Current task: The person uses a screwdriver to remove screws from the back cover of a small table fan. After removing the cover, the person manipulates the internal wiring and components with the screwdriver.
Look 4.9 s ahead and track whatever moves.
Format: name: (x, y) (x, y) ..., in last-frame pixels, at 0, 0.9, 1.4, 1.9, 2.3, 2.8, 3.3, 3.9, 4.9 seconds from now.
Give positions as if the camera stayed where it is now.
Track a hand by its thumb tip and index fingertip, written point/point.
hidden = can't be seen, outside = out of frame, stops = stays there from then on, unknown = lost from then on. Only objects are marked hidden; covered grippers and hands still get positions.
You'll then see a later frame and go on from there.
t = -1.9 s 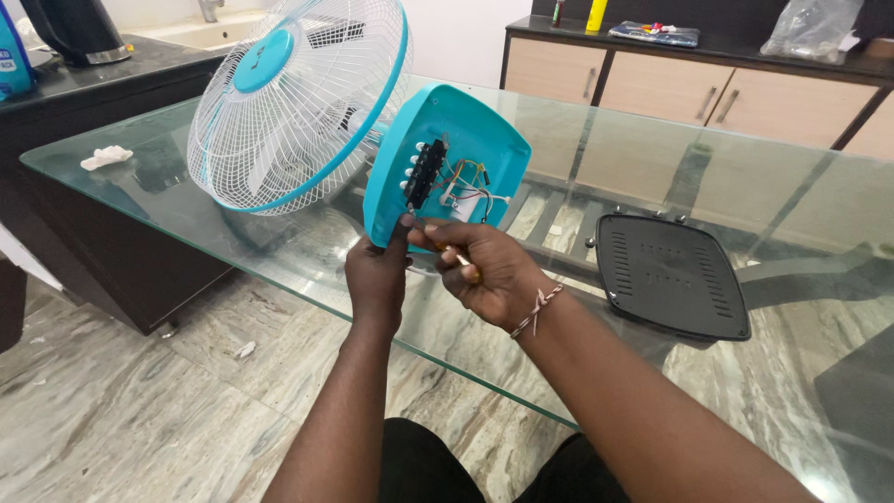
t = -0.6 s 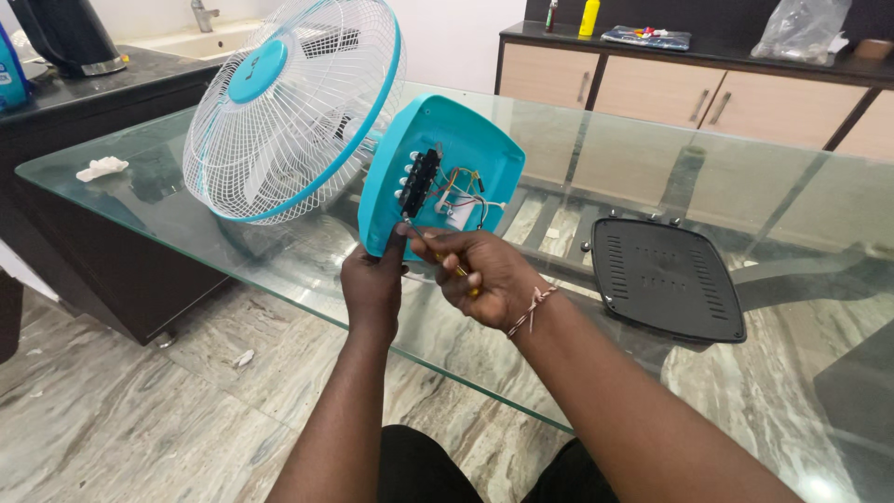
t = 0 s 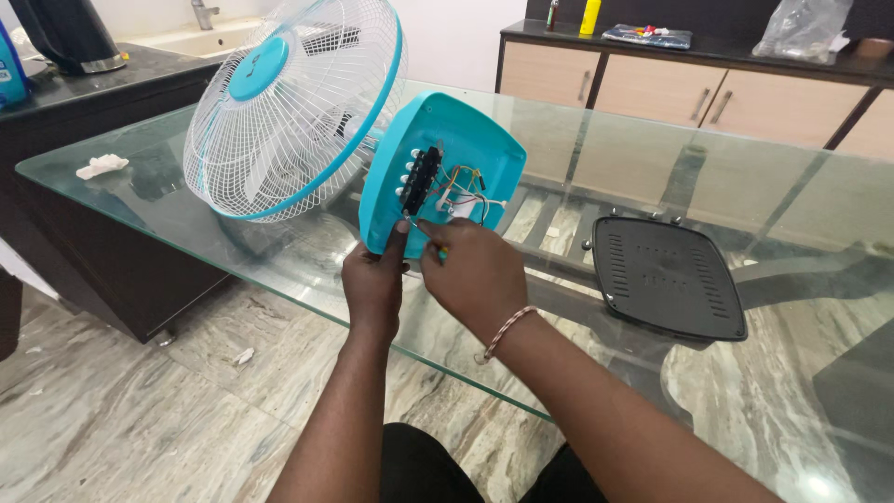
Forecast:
yellow-handled screwdriver: (432, 245) (433, 237) (447, 260) (425, 235) (431, 234) (453, 215) (456, 210) (453, 215) (611, 220)
small metal screw: hidden hidden hidden hidden (409, 213) hidden hidden (416, 220) (549, 268)
left hand: (402, 226)/(407, 237) (402, 225)/(408, 238) (403, 226)/(408, 238) (402, 226)/(407, 237) (406, 228)/(408, 240) (403, 232)/(406, 240) (405, 233)/(407, 240) (404, 238)/(404, 242) (416, 257)/(357, 240)
right hand: (429, 245)/(419, 221) (446, 251)/(418, 226) (436, 235)/(417, 229) (425, 242)/(417, 232) (430, 250)/(432, 237) (403, 218)/(417, 227) (413, 222)/(421, 222) (414, 228)/(425, 225) (573, 239)/(580, 240)

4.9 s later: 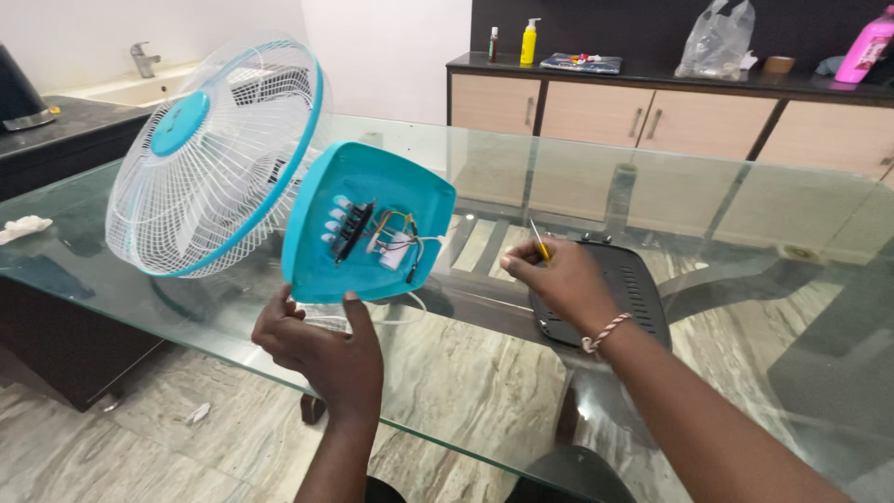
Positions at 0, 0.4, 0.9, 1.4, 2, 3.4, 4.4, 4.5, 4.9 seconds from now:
yellow-handled screwdriver: (539, 243) (557, 283) (566, 286) (575, 281) (578, 279) (578, 279) (542, 264) (496, 283) (486, 301)
black push-button switch assembly: (349, 231) (349, 231) (349, 231) (349, 231) (351, 223) (401, 297) (407, 310) stops
small metal screw: (488, 293) (533, 304) (538, 312) (539, 312) (539, 312) (539, 312) (539, 312) hidden hidden
left hand: (351, 297)/(288, 286) (510, 336)/(510, 302) (506, 337)/(507, 318) (479, 318)/(485, 304) (353, 243)/(342, 238) (417, 319)/(409, 329) (457, 348)/(440, 353) stops
right hand: (506, 264)/(515, 264) (536, 307)/(540, 304) (545, 307)/(543, 303) (555, 295)/(548, 299) (558, 291)/(548, 296) (559, 290)/(551, 298) (539, 272)/(533, 262) (499, 300)/(499, 272) (482, 314)/(488, 300)

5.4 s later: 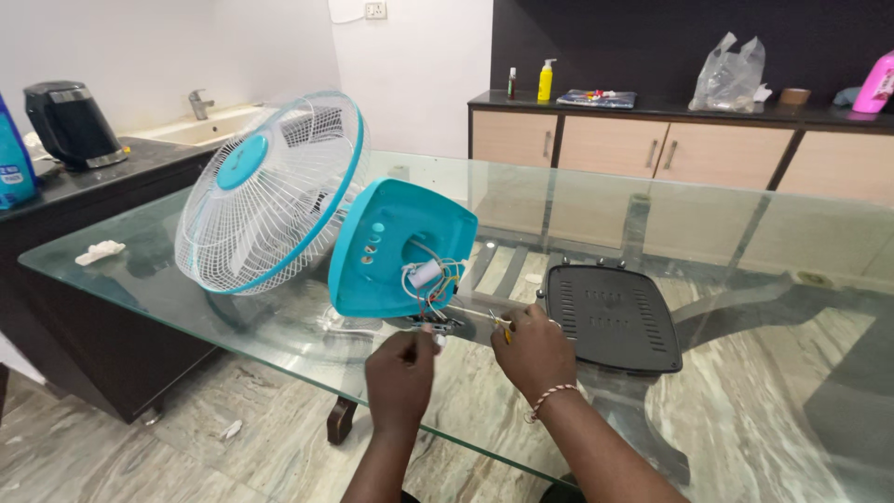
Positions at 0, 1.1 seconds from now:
left hand: (428, 328)/(426, 350) (417, 326)/(367, 288)

